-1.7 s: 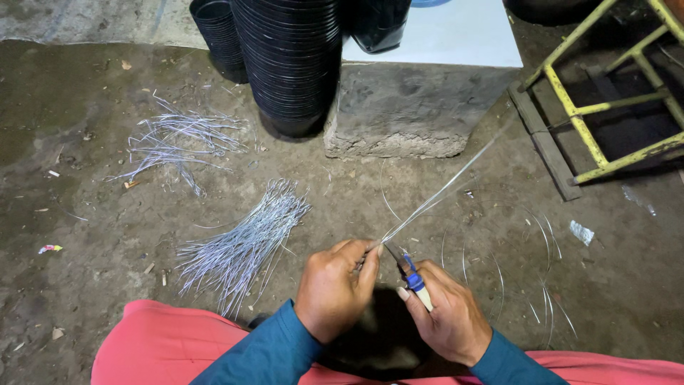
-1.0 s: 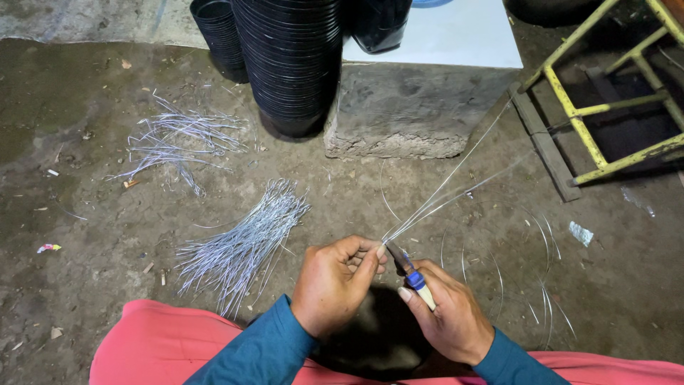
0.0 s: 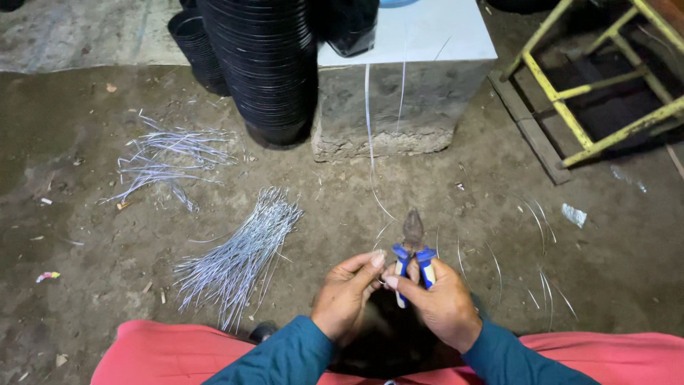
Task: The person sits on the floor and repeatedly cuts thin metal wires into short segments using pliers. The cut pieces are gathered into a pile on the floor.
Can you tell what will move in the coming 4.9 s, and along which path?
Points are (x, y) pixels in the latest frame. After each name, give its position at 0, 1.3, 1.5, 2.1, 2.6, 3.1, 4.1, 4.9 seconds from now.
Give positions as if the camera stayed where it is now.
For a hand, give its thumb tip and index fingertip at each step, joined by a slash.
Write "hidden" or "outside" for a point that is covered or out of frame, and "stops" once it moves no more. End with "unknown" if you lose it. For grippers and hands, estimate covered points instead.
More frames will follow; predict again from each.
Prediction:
pliers with blue and white handles: (414, 255) (396, 291) (401, 301) (398, 286) (411, 255) (411, 255) (411, 253) (408, 266)
small bunch of thin wire strands: (383, 219) (330, 245) (322, 244) (307, 195) (374, 237) (376, 238) (375, 235) (373, 241)
left hand: (377, 262)/(386, 255) (302, 208)/(309, 204) (279, 193)/(287, 187) (302, 192)/(313, 198) (369, 233)/(373, 234) (372, 239)/(378, 243) stops
right hand: (392, 279)/(395, 274) (386, 320)/(384, 305) (391, 328)/(382, 305) (389, 305)/(388, 298) (405, 271)/(404, 252) (406, 271)/(413, 262) (411, 269)/(415, 259) (409, 278)/(398, 284)

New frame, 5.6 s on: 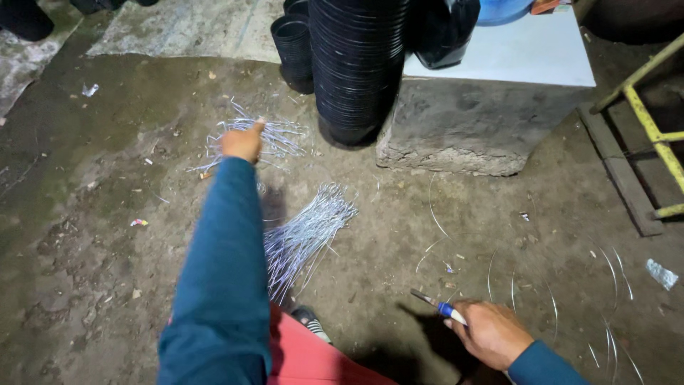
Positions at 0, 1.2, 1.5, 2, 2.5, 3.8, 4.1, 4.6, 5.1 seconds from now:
pliers with blue and white handles: (446, 310) (407, 332) stops
single cut length of wire: hidden hidden hidden hidden (398, 191) (351, 180) (371, 211) (348, 224) (356, 226)
long coiled thin wire: (553, 299) (553, 299) (553, 299) (553, 299) (553, 299) (550, 298) (537, 283) (531, 283) (541, 287)
left hand: (263, 121)/(255, 137) (325, 220)/(326, 211) (337, 228)/(339, 219) (358, 204)/(357, 195) (390, 205)/(398, 192) (353, 201)/(364, 194) (366, 233)/(383, 213) (346, 250)/(362, 226) (358, 250)/(373, 231)
right hand: (450, 323)/(454, 319) (442, 253)/(444, 246) (435, 238)/(435, 228) (456, 264)/(464, 251) (492, 283)/(508, 268) (478, 271)/(501, 257) (479, 254)/(475, 246) (441, 279)/(447, 285) (438, 264)/(442, 267)

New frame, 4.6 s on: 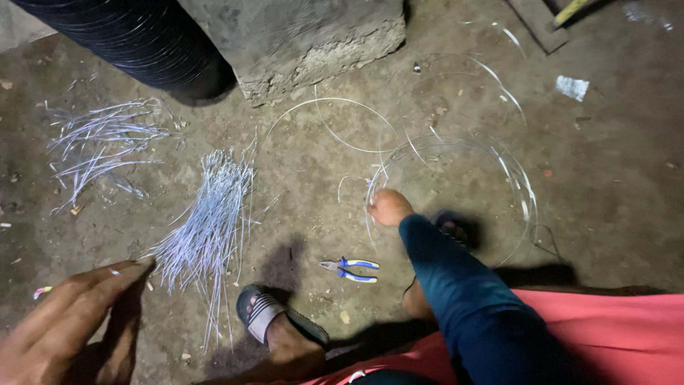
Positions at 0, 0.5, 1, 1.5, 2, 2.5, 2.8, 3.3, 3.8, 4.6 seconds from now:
single cut length of wire: (113, 273) (96, 286) (137, 266) (182, 239) (245, 199) (321, 215) (260, 195) (239, 199) (263, 234) (174, 182)
long coiled thin wire: (451, 171) (453, 176) (458, 176) (448, 179) (410, 173) (385, 200) (342, 196) (308, 210) (292, 204) (328, 206)
left hand: (136, 300)/(137, 264) (132, 305)/(127, 278) (163, 299)/(162, 264) (183, 257)/(158, 225) (249, 212)/(248, 198) (317, 246)/(331, 227) (264, 222)/(270, 206) (239, 225)/(246, 208) (235, 263)/(230, 241) (190, 196)/(198, 189)
right hand: (364, 209)/(375, 210) (346, 202)/(352, 202) (366, 242)/(368, 240) (388, 147)/(396, 145) (449, 143)/(451, 136) (362, 208)/(359, 183) (383, 171)/(345, 161) (287, 251)/(291, 260) (296, 230)/(296, 225) (295, 301)/(295, 292)

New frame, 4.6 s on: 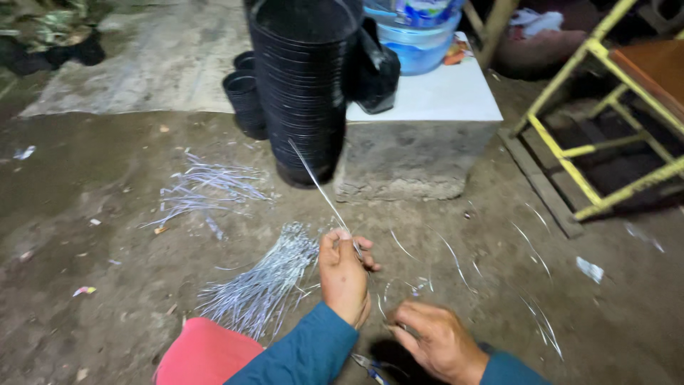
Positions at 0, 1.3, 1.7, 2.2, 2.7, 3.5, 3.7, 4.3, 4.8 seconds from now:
single cut length of wire: (342, 222) (334, 263) (331, 261) (334, 260) (356, 247) (434, 322) (446, 313) (450, 321) (448, 306)
long coiled thin wire: (427, 273) (427, 282) (432, 279) (442, 272) (483, 271) (493, 273) (492, 276) (483, 279) (477, 272)
left hand: (347, 234)/(349, 233) (287, 205)/(296, 202) (279, 206)/(288, 203) (277, 207)/(286, 203) (302, 226)/(312, 218) (413, 324)/(409, 332) (430, 319)/(427, 321) (443, 329)/(443, 319) (431, 314)/(432, 313)
right hand: (395, 333)/(399, 325) (405, 342)/(406, 333) (402, 321)/(396, 311) (413, 311)/(406, 313) (438, 302)/(438, 302) (457, 332)/(459, 324) (464, 313)/(463, 313) (460, 322)/(458, 327) (476, 316)/(470, 314)

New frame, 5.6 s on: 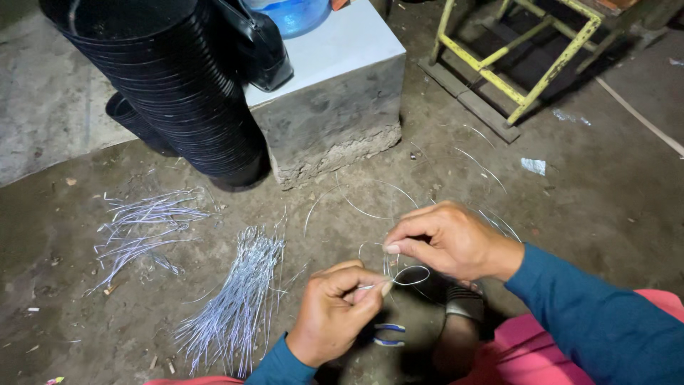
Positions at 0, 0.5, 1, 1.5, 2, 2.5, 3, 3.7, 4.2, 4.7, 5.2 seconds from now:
single cut length of wire: (404, 277) (379, 272) (375, 282) (389, 280) (398, 284) (381, 279) (365, 278) (357, 249) (355, 250) (382, 259) (429, 225)
long coiled thin wire: (411, 209) (420, 225) (422, 229) (423, 223) (417, 217) (423, 224) (423, 226) (420, 228) (419, 229) (417, 222) (413, 233)
left hand: (379, 294)/(384, 287) (369, 275)/(368, 271) (366, 279)/(365, 276) (374, 284)/(374, 286) (375, 296)/(379, 295) (370, 282)/(370, 281) (358, 277)/(355, 275) (351, 256)/(353, 260) (347, 252)/(349, 253) (374, 281)/(370, 287) (339, 280)/(341, 282)
right hand: (396, 250)/(392, 247) (401, 294)/(396, 286) (391, 301)/(382, 298) (388, 272)/(382, 273) (392, 261)/(392, 261) (399, 285)/(398, 287) (378, 295)/(378, 304) (371, 279)/(368, 276) (377, 285)/(371, 285) (400, 243)/(397, 256) (528, 166)/(524, 177)

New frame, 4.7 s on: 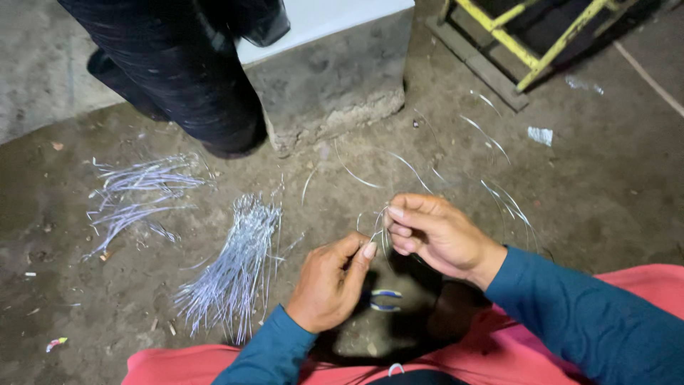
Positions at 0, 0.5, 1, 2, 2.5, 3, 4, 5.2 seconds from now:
pliers with blue and white handles: (381, 301) (381, 301) (381, 301) (364, 298) (369, 300) (348, 246) (338, 239) (338, 244)
single cut length of wire: (379, 227) (430, 191) (545, 130) hidden hidden hidden hidden hidden
long coiled thin wire: (417, 187) (412, 199) (408, 195) (400, 204) (398, 204) (397, 197) stops
left hand: (370, 249)/(367, 255) (334, 249)/(336, 251) (337, 251)/(342, 241) (335, 244)/(338, 244) (334, 244)/(336, 240) (313, 225)/(312, 219) (334, 237)/(334, 230) (334, 241)/(335, 238)
right hand: (398, 210)/(395, 223) (539, 126)/(533, 138) (452, 187)/(444, 191) (374, 301)/(375, 284) (377, 305)/(376, 292) (353, 253)/(354, 266) (350, 247)/(350, 233) (350, 251)/(350, 239)

